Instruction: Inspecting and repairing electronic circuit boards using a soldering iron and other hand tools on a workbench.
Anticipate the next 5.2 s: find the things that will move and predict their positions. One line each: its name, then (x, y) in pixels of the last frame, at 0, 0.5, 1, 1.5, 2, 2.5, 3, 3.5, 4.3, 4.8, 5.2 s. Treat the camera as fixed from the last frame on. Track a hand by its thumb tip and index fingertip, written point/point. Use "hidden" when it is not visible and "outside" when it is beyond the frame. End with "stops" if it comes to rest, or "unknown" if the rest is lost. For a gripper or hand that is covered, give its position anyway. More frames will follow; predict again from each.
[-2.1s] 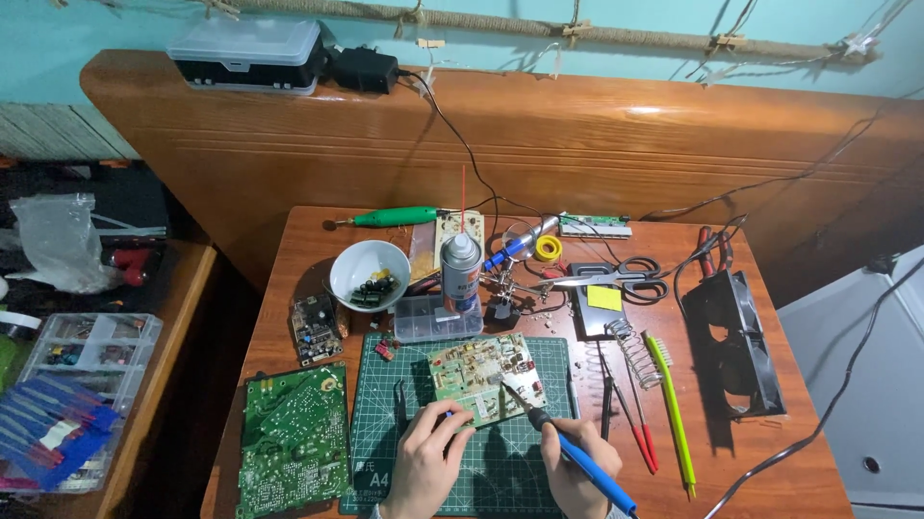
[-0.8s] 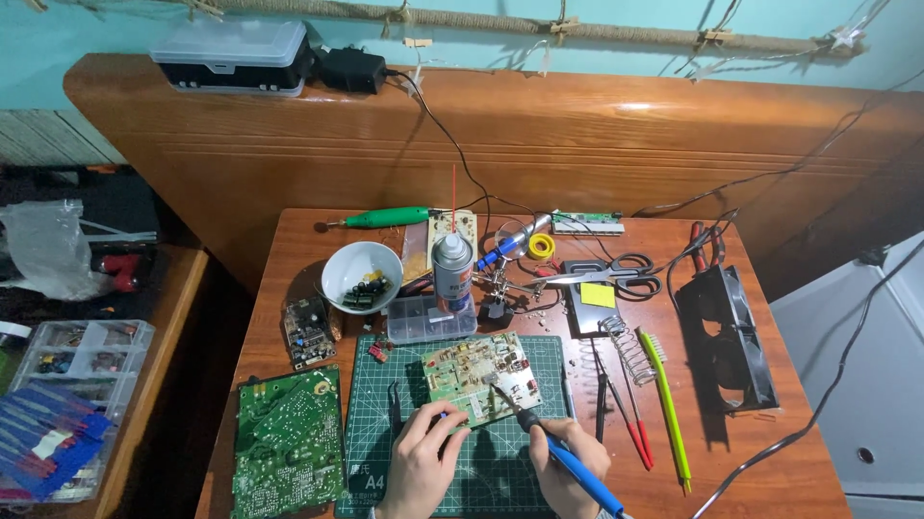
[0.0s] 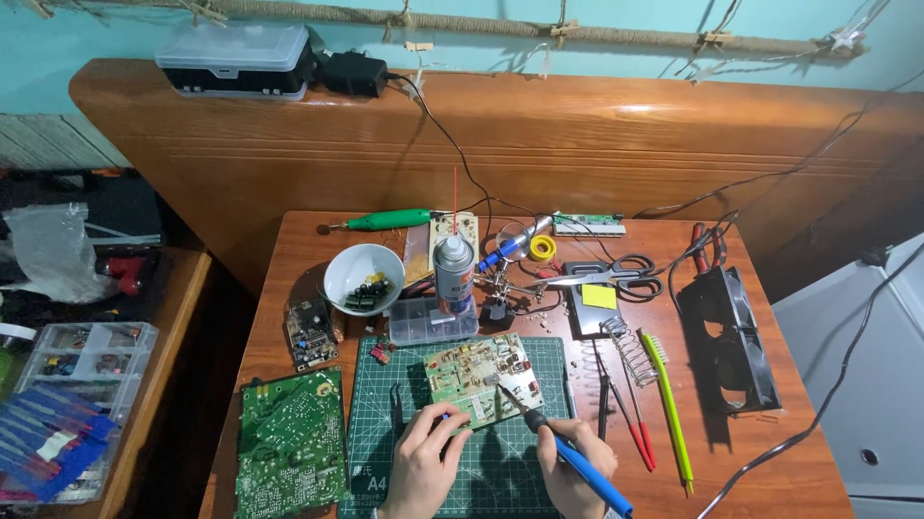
left hand: (466, 431)/(467, 416) (466, 432)/(466, 416) (466, 431)/(466, 418) (465, 431)/(467, 420) (467, 430)/(466, 418) (473, 435)/(467, 420) (480, 437)/(464, 422) (483, 428)/(440, 367) (471, 436)/(456, 390) stops
right hand: (545, 427)/(549, 427) (544, 427)/(549, 427) (549, 428)/(549, 428) (544, 429)/(547, 429) (555, 435)/(555, 430) (557, 430)/(558, 425) (555, 426)/(556, 426) (555, 434)/(556, 430) (575, 454)/(575, 442) stops

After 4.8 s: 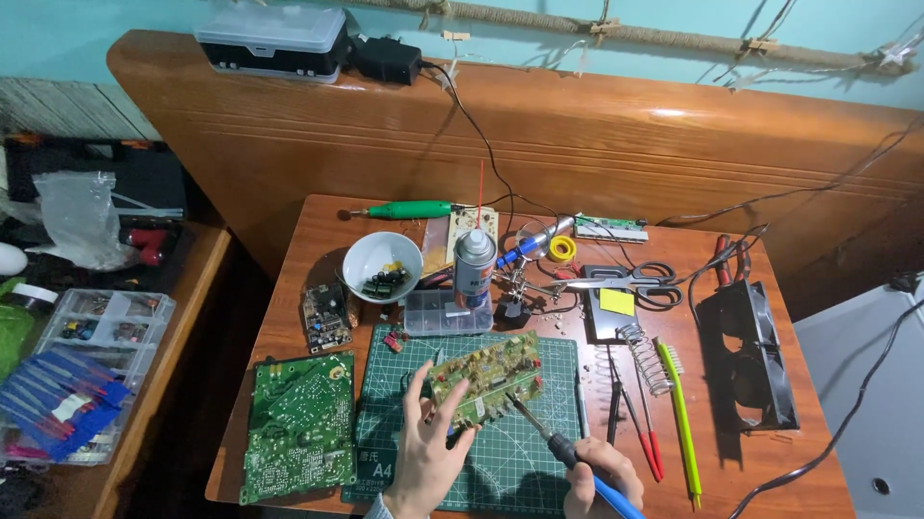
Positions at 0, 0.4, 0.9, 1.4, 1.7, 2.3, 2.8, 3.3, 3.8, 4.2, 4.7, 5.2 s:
blue-handled soldering iron: (577, 464) (581, 464) (585, 465) (573, 450) (568, 450) (571, 445) (588, 443) (609, 449) (617, 454) (635, 466) (642, 465) (597, 441)
yellow-green circuit board with components: (484, 381) (483, 380) (484, 385) (480, 380) (480, 379) (478, 378) (476, 373) (499, 393) (523, 402) (547, 425) (538, 415) (475, 367)
left hand: (475, 431)/(462, 381) (486, 436)/(467, 382) (473, 420)/(469, 389) (476, 425)/(473, 386) (477, 424)/(474, 389) (478, 423)/(471, 385) (479, 420)/(467, 378) (465, 407)/(422, 350) (487, 408)/(491, 393) (522, 434)/(510, 426) (528, 437)/(513, 388) (468, 405)/(453, 374)
right hand: (586, 460)/(584, 449) (588, 460)/(586, 449) (580, 449)/(578, 439) (574, 443)/(577, 433) (567, 442)/(569, 435) (570, 434)/(570, 433) (581, 428)/(580, 425) (601, 429)/(598, 426) (607, 434)/(603, 433) (631, 448)/(616, 443) (642, 449)/(630, 442) (597, 428)/(591, 417)

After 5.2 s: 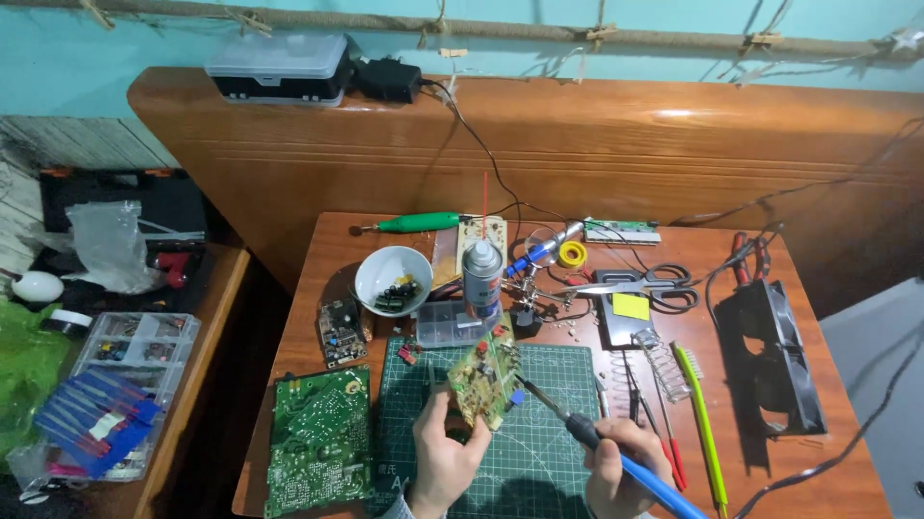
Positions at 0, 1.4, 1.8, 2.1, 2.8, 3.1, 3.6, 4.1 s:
blue-handled soldering iron: (611, 451) (581, 457) (599, 461) (604, 461) (594, 451) stops
yellow-green circuit board with components: (487, 378) (497, 398) (494, 390) (498, 390) (498, 390) stops
left hand: (481, 416)/(465, 385) (485, 432)/(461, 387) (481, 387)/(471, 354) (489, 411)/(474, 366) (493, 410)/(470, 368) (494, 412)/(478, 374) (495, 412)/(481, 377) (496, 414)/(483, 380)
right hand: (610, 438)/(604, 427) (587, 460)/(585, 453) (610, 454)/(604, 447) (602, 445)/(599, 440) (585, 434)/(584, 435) (586, 432)/(584, 433) (588, 438)/(587, 437) (590, 440)/(589, 439)

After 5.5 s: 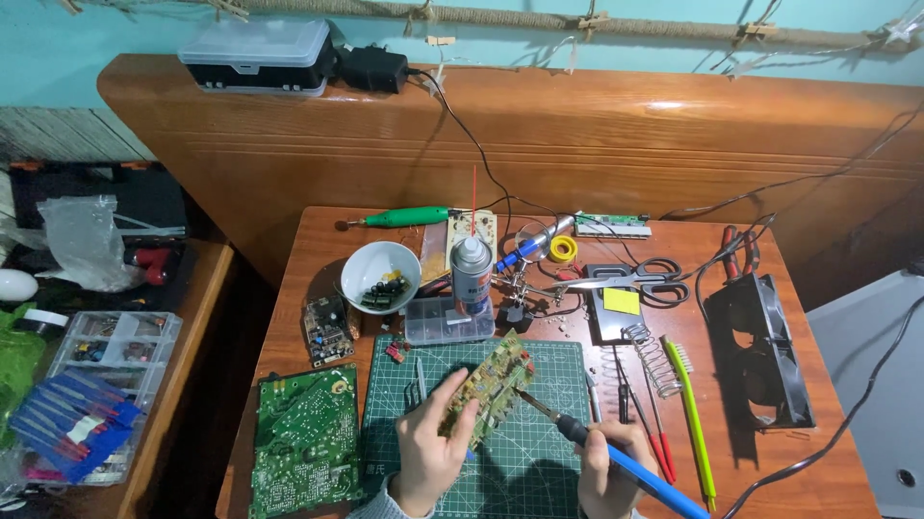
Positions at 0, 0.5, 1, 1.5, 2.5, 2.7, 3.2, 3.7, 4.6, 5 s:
blue-handled soldering iron: (606, 451) (609, 459) (597, 459) (587, 455) (595, 453) (595, 452) (600, 454) (578, 456) (569, 455) (568, 454)
yellow-green circuit board with components: (488, 388) (511, 398) (504, 388) (502, 393) (501, 389) (500, 388) (498, 401) stops
left hand: (473, 403)/(463, 372) (480, 418)/(469, 372) stops
right hand: (597, 432)/(591, 434) (620, 456)/(614, 444) (605, 457)/(598, 443) (599, 458)/(596, 445) (599, 447)/(595, 435) (597, 440)/(592, 432) (599, 440)/(599, 436) (563, 438)/(563, 435) (552, 441)/(553, 435) (553, 441)/(554, 436)

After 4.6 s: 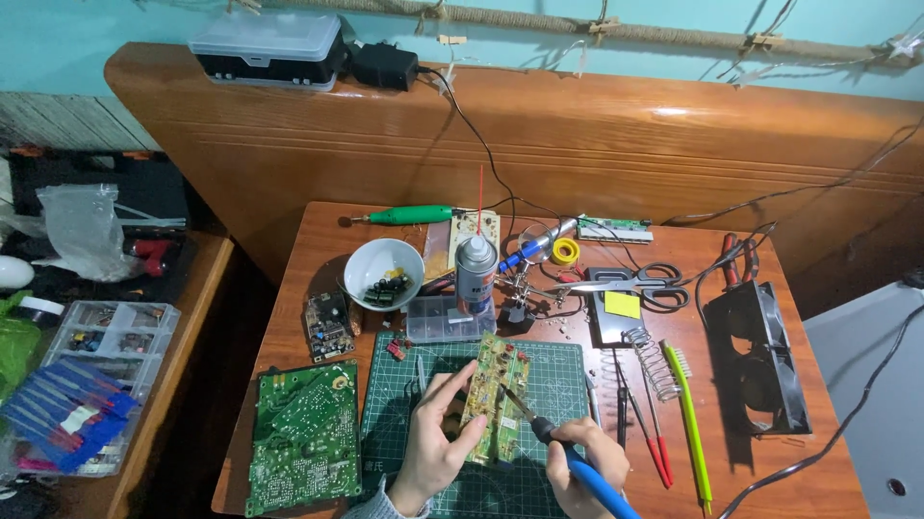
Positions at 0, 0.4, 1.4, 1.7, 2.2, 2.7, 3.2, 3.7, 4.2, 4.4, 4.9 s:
blue-handled soldering iron: (569, 456) (568, 454) (567, 452) (578, 450) (589, 452) (597, 461) (595, 463) stops
left hand: (485, 417)/(474, 361) (484, 415)/(474, 359) (483, 409)/(473, 360) (478, 407)/(466, 360) (466, 398)/(455, 354) (484, 404)/(467, 360) (505, 453)/(494, 367) (509, 463)/(493, 369) stops
right hand: (552, 441)/(553, 436) (553, 441)/(554, 436) (555, 439)/(554, 438) (570, 441)/(568, 436) (585, 444)/(586, 437) (584, 441)/(582, 444) (581, 442)/(577, 443) (573, 444)/(569, 446) stops

